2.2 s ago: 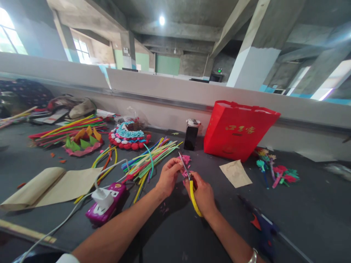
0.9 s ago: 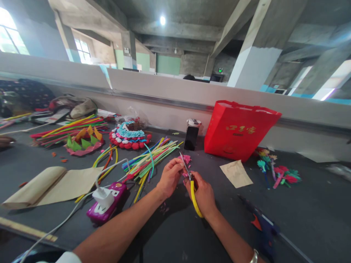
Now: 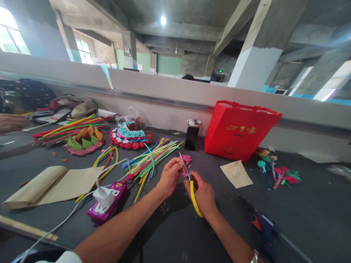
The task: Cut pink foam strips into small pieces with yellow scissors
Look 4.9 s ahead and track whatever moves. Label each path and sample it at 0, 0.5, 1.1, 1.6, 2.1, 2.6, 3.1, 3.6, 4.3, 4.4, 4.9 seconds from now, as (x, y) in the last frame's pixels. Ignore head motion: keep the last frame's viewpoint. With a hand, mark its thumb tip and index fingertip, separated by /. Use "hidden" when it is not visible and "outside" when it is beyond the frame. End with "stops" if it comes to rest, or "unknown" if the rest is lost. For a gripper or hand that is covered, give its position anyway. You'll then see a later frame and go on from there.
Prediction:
yellow-handled scissors: (191, 183) (194, 182) (202, 180) (204, 180) (204, 181) (195, 183) (191, 183) (191, 183) stops
small pink foam strip: (182, 166) (184, 166) (193, 173) (192, 174) (193, 175) (183, 165) stops
left hand: (184, 164)/(183, 166) (186, 166)/(184, 167) (192, 178)/(191, 181) (191, 174)/(192, 178) (192, 180)/(191, 180) (183, 163)/(181, 164) (184, 166)/(184, 165) stops
right hand: (186, 180)/(188, 176) (188, 178)/(188, 178) (194, 175)/(193, 176) (195, 176)/(193, 178) (195, 175)/(193, 179) (190, 179)/(191, 174) stops

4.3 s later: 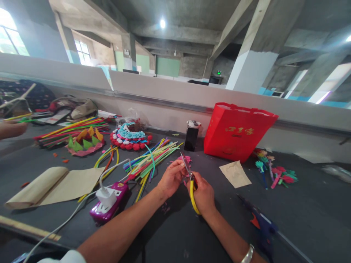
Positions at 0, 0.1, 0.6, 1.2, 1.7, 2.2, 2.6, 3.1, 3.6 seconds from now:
yellow-handled scissors: (191, 182) (192, 182) (193, 181) (195, 179) (196, 178) (203, 174) stops
left hand: (185, 165)/(184, 166) (185, 166)/(185, 166) (186, 166)/(185, 167) (180, 162)/(179, 165) (178, 161)/(177, 163) (182, 158)/(179, 162) (192, 180)/(193, 179) (192, 187)/(193, 188) (198, 192)/(196, 191)
right hand: (190, 182)/(189, 176) (190, 182)/(189, 176) (190, 180)/(189, 177) (192, 177)/(193, 173) (195, 176)/(195, 172) (201, 173)/(202, 169) stops

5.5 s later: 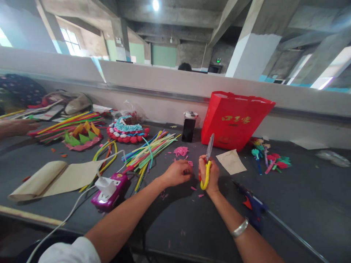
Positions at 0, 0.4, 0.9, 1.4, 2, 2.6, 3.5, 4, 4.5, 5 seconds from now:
yellow-handled scissors: (207, 163) (207, 163) (207, 162) (206, 161) (198, 166) (201, 165) (200, 166) (197, 167) (197, 166) (200, 165)
small pink foam strip: hidden hidden hidden (182, 165) (186, 163) (184, 160) (189, 164) stops
left hand: (191, 176)/(193, 176) (184, 173)/(189, 172) (182, 173)/(182, 173) (182, 168)/(181, 167) (187, 162)/(187, 165) (185, 162)/(186, 164) (190, 164)/(189, 167) (189, 164)/(189, 163) (189, 168)/(189, 170) (190, 166)/(189, 166)
right hand: (202, 158)/(200, 160) (201, 159)/(200, 158) (200, 159)/(199, 158) (199, 159)/(199, 158) (191, 164)/(190, 161) (193, 162)/(191, 163) (192, 163)/(191, 164) (191, 165)/(189, 163) (191, 165)/(190, 163) (192, 164)/(191, 165)

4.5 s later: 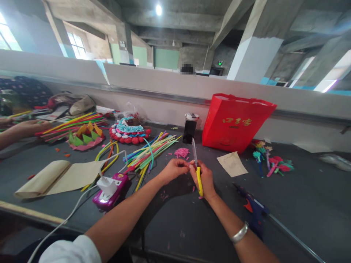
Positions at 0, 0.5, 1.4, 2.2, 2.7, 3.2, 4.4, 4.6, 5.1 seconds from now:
yellow-handled scissors: (197, 167) (200, 167) (196, 169) (188, 173) (188, 173) (188, 173) (188, 173) (189, 172) (198, 169)
small pink foam strip: (189, 165) (191, 165) (182, 156) (179, 156) (179, 156) (178, 156) (179, 156) (180, 156) (188, 164)
left hand: (190, 170)/(190, 171) (191, 167)/(190, 167) (184, 158)/(183, 159) (182, 157)/(180, 158) (181, 156)/(180, 157) (180, 156)/(179, 157) (180, 156)/(179, 157) (181, 157)/(180, 158) (190, 167)/(189, 169)
right hand: (191, 166)/(190, 164) (193, 165)/(192, 166) (188, 167)/(189, 164) (184, 171)/(185, 166) (185, 170)/(185, 166) (184, 171)/(185, 167) (184, 171)/(185, 167) (185, 169)/(186, 169) (190, 166)/(189, 168)

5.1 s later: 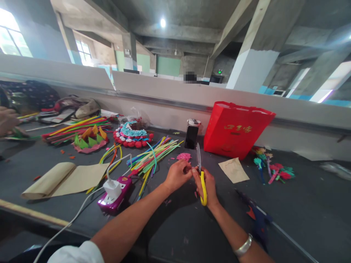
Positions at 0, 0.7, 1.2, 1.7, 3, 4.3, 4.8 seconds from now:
yellow-handled scissors: (201, 174) (204, 174) (202, 174) (191, 177) stops
small pink foam strip: (191, 169) (192, 169) (191, 167) (184, 161) stops
left hand: (194, 171)/(193, 173) (192, 168)/(192, 170) (191, 168)/(190, 169) (185, 159)/(184, 161) (184, 158)/(184, 159) (185, 158)/(185, 160) (187, 160)/(186, 162)
right hand: (194, 170)/(193, 172) (197, 169)/(194, 173) (194, 169)/(193, 171) (188, 174)/(190, 169) stops

